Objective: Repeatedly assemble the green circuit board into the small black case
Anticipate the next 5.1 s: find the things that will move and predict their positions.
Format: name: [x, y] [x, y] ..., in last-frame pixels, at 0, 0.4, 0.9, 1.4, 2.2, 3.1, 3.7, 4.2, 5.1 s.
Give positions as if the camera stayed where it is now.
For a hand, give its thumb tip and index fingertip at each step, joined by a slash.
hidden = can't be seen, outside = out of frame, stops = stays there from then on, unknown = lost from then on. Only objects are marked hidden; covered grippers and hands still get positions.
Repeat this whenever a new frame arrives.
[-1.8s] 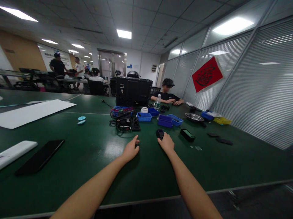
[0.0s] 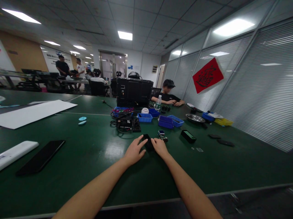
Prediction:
small black case: [148, 142] [148, 142] [148, 141] [147, 141] [142, 144] [145, 146] [146, 146] [145, 145] [161, 136]
green circuit board: [163, 135] [162, 135] [157, 137] [153, 138] [150, 140] [147, 140] [147, 141] [145, 142] [161, 134]
left hand: [144, 151]/[148, 140] [147, 155]/[151, 144] [146, 155]/[151, 144] [146, 155]/[151, 144] [142, 148]/[137, 133] [141, 150]/[139, 136] stops
right hand: [153, 138]/[153, 143] [163, 136]/[166, 140] [157, 139]/[161, 137] [154, 141]/[157, 139] [153, 144]/[152, 138] [150, 144]/[149, 138] [150, 144]/[149, 138] [149, 147]/[148, 139] [163, 136]/[166, 137]

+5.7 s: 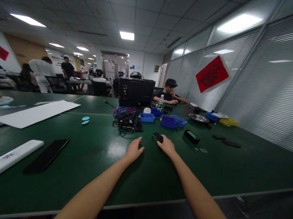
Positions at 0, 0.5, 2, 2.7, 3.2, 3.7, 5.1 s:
small black case: [157, 138] [150, 139] [133, 141] [87, 134] [98, 136] [129, 139] [145, 135]
left hand: [143, 148]/[142, 137] [143, 148]/[142, 137] [132, 147]/[133, 137] [91, 138]/[76, 132] [100, 139]/[90, 132] [131, 144]/[125, 135] [142, 148]/[143, 142]
right hand: [158, 141]/[160, 136] [149, 145]/[150, 139] [158, 136]/[157, 138] [157, 138]/[156, 139] [157, 138]/[155, 139] [156, 138]/[154, 139] [145, 140]/[150, 134]

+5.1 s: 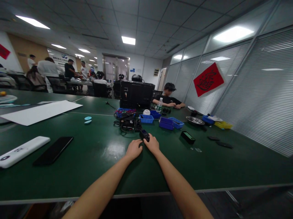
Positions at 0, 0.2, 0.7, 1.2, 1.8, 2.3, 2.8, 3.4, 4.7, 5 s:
small black case: [145, 135] [145, 136] [152, 136] [160, 135] [153, 136] [151, 140] [150, 140] [152, 140] [149, 147] [148, 145]
green circuit board: hidden hidden hidden hidden [166, 137] [166, 137] [166, 135] [165, 135] [157, 133] [152, 135]
left hand: [141, 146]/[143, 142] [141, 147]/[143, 142] [140, 148]/[142, 144] [140, 149]/[142, 145] [140, 149]/[142, 145] [140, 149]/[143, 146] [145, 149]/[145, 139] [150, 153]/[153, 143] [145, 150]/[144, 141] [144, 148]/[142, 140]
right hand: [145, 139]/[149, 134] [145, 139]/[149, 135] [152, 139]/[158, 135] [159, 138]/[164, 136] [158, 136]/[153, 138] [155, 136]/[157, 136] [162, 136]/[164, 133] [165, 137]/[169, 136] [159, 138]/[159, 133] [156, 139]/[154, 134]

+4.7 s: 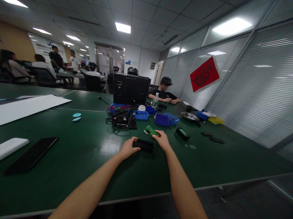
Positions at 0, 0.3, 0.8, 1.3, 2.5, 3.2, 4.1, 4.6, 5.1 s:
small black case: [143, 145] [142, 143] [142, 143] [142, 142] [146, 136] [139, 139] [137, 141] [122, 137] [90, 133]
green circuit board: [152, 131] [146, 133] [143, 138] [143, 140] [144, 137] hidden hidden hidden hidden
left hand: [138, 149]/[138, 140] [137, 146]/[136, 138] [138, 146]/[137, 138] [137, 146]/[137, 137] [136, 145]/[137, 139] [136, 144]/[137, 139] [139, 146]/[135, 133] [124, 143]/[118, 132] [93, 138]/[85, 129]
right hand: [153, 136]/[154, 131] [150, 138]/[148, 132] [147, 141]/[146, 136] [145, 144]/[145, 138] [148, 140]/[150, 133] [140, 143]/[142, 138] [141, 140]/[142, 136] [147, 138]/[147, 136] [147, 138]/[146, 136]

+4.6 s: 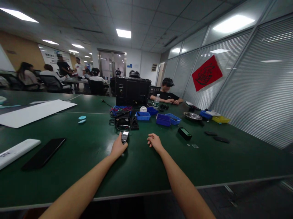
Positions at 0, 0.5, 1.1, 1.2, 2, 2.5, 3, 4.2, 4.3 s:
small black case: [125, 137] [94, 134] [78, 131] [77, 131] [79, 132] [97, 133] [123, 134] [153, 133] [157, 133]
left hand: [126, 143]/[121, 132] [98, 138]/[90, 130] [85, 131]/[71, 130] [85, 130]/[71, 130] [83, 132]/[75, 131] [99, 135]/[93, 132] [124, 137]/[120, 132] [138, 143]/[139, 134] [138, 143]/[140, 135]
right hand: [149, 138]/[148, 136] [149, 138]/[148, 136] [149, 136]/[148, 137] [149, 136]/[148, 137] [149, 137]/[148, 137] [148, 138]/[147, 138] [148, 138]/[147, 138] [153, 137]/[157, 131] [156, 136]/[161, 131]

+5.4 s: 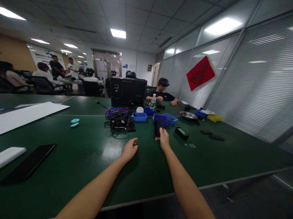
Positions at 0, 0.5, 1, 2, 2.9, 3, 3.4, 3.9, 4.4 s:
small black case: [158, 128] [144, 140] [140, 143] stops
green circuit board: hidden [160, 133] [160, 133] [154, 134] [153, 136] [153, 136] [150, 130] [144, 138] [142, 141]
left hand: [136, 146]/[138, 139] [139, 144]/[139, 140] [138, 147]/[134, 133] [139, 147]/[137, 136] stops
right hand: [160, 128]/[158, 129] [150, 135]/[150, 140] [147, 137]/[145, 138] [154, 136]/[157, 135] [154, 139]/[157, 135] [155, 140]/[157, 135] [153, 134]/[152, 130] [148, 142]/[146, 137] [147, 143]/[146, 136]

